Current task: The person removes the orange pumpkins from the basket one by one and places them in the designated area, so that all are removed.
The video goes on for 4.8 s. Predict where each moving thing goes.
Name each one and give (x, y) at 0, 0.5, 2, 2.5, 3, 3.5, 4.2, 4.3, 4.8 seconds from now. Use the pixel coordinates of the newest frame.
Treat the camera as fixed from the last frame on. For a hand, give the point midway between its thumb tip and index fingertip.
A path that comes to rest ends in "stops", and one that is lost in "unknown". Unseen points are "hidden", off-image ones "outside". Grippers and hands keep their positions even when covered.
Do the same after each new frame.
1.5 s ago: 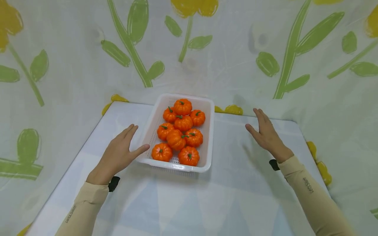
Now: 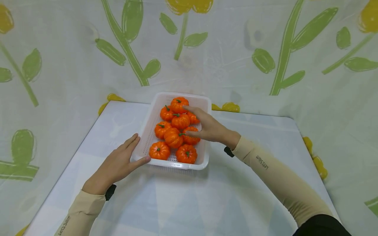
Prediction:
small orange pumpkin: (174, 138) (174, 138) (173, 138) (174, 138) (175, 132) (180, 133) (188, 129) (189, 129) (198, 123)
right hand: (182, 121) (173, 134) (169, 140) (168, 139) (171, 133) (176, 133) (183, 130) (184, 129) (193, 123)

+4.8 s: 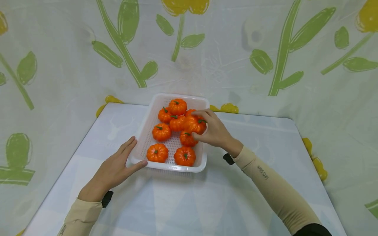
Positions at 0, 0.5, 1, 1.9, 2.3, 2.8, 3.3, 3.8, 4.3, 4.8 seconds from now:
small orange pumpkin: (195, 125) (206, 117) (221, 111) (224, 118) (221, 121) stops
right hand: (191, 125) (202, 117) (219, 111) (221, 118) (218, 120) (219, 121) (217, 122) (217, 122) (217, 121) (221, 118)

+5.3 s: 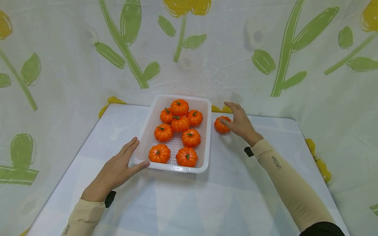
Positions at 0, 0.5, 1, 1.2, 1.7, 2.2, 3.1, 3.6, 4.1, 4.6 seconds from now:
right hand: (221, 112) (204, 115) (191, 125) (187, 130) (181, 143) (180, 154) (181, 162) stops

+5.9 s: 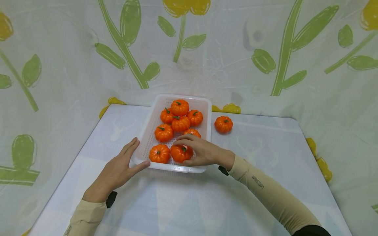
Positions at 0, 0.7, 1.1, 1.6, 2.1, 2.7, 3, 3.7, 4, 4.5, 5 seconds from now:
small orange pumpkin: (182, 152) (188, 143) (194, 140) (205, 135) (219, 130) (236, 125) (243, 123) (245, 126) (244, 126) stops
right hand: (177, 156) (184, 146) (190, 143) (202, 136) (215, 131) (232, 124) (239, 123) (242, 124) (241, 126) (239, 126) unknown

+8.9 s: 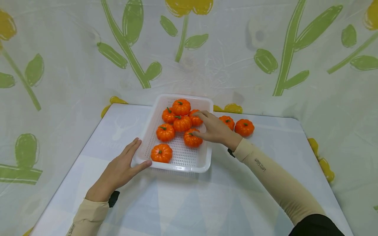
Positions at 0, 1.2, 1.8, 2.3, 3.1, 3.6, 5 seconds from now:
small orange pumpkin: (193, 138) (191, 138) (190, 139) (190, 140) (190, 141) (191, 139) (210, 122)
right hand: (192, 125) (186, 141) (186, 142) (185, 144) (185, 145) (185, 142) (204, 123)

